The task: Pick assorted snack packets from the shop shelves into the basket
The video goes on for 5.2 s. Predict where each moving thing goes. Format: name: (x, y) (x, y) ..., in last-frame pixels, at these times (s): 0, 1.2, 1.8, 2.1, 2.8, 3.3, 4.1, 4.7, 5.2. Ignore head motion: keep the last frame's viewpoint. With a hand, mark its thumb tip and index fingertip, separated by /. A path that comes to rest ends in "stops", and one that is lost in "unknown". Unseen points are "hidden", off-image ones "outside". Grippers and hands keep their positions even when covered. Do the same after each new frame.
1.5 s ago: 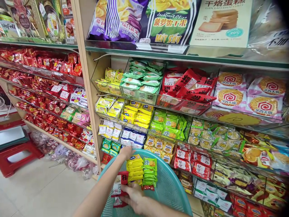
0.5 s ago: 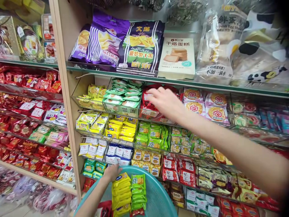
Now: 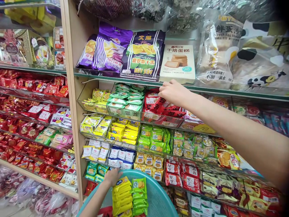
teal plastic basket: (131, 201) outside outside outside outside outside (133, 201) (136, 189) (134, 189)
red snack packet: (105, 212) outside hidden hidden hidden hidden hidden hidden hidden
red snack packet: (166, 96) (135, 189) outside outside outside outside (109, 208) hidden hidden
right hand: (159, 96)/(162, 99) (141, 180)/(142, 180) outside outside outside outside/(102, 209) (127, 181)/(125, 159) (171, 106)/(168, 101) (169, 114)/(166, 107)

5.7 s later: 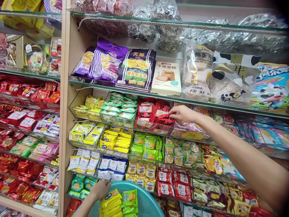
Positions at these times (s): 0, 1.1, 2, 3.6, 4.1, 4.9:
teal plastic basket: (126, 205) (125, 214) outside outside (128, 212) (125, 208)
red snack packet: (163, 112) (150, 112) outside outside outside outside
right hand: (169, 115)/(168, 117) (159, 110)/(160, 111) outside unknown

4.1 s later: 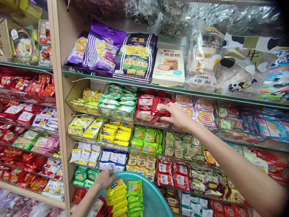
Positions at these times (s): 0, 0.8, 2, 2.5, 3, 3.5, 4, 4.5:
teal plastic basket: (129, 200) (126, 196) (132, 201) (131, 211) outside outside outside outside
red snack packet: (98, 209) (96, 204) (105, 202) hidden hidden hidden hidden hidden
red snack packet: (163, 105) (161, 107) (159, 99) (110, 205) (94, 214) (94, 213) (95, 214) outside
left hand: (117, 174)/(114, 175) (115, 174)/(111, 174) (126, 166)/(121, 169) unknown
right hand: (161, 117)/(160, 110) (165, 111)/(167, 110) (160, 104)/(162, 102) (113, 198)/(115, 193) (98, 208)/(107, 196) (105, 206)/(110, 199) (110, 204)/(108, 205) (107, 207)/(107, 204)

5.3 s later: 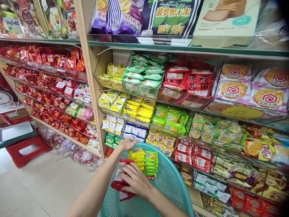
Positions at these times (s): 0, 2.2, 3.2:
teal plastic basket: (148, 185) (147, 171) (144, 161)
red snack packet: (123, 172) (119, 171) (122, 164)
right hand: (123, 185)/(118, 175) (135, 167)/(134, 161) (187, 72)/(187, 73)

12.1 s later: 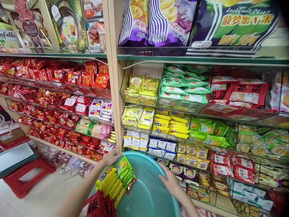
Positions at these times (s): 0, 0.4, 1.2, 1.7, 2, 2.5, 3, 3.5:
teal plastic basket: (135, 190) (124, 185) (131, 189) (132, 188) stops
red snack packet: (94, 206) (90, 191) (98, 194) (100, 193) (101, 190) stops
left hand: (124, 153)/(116, 160) (122, 147)/(115, 153) (126, 150)/(121, 154) (126, 150)/(122, 153) (126, 149)/(122, 153) stops
right hand: (160, 173)/(158, 162) (152, 172)/(153, 164) (158, 178)/(160, 168) (158, 176)/(159, 167) (157, 174)/(159, 166) stops

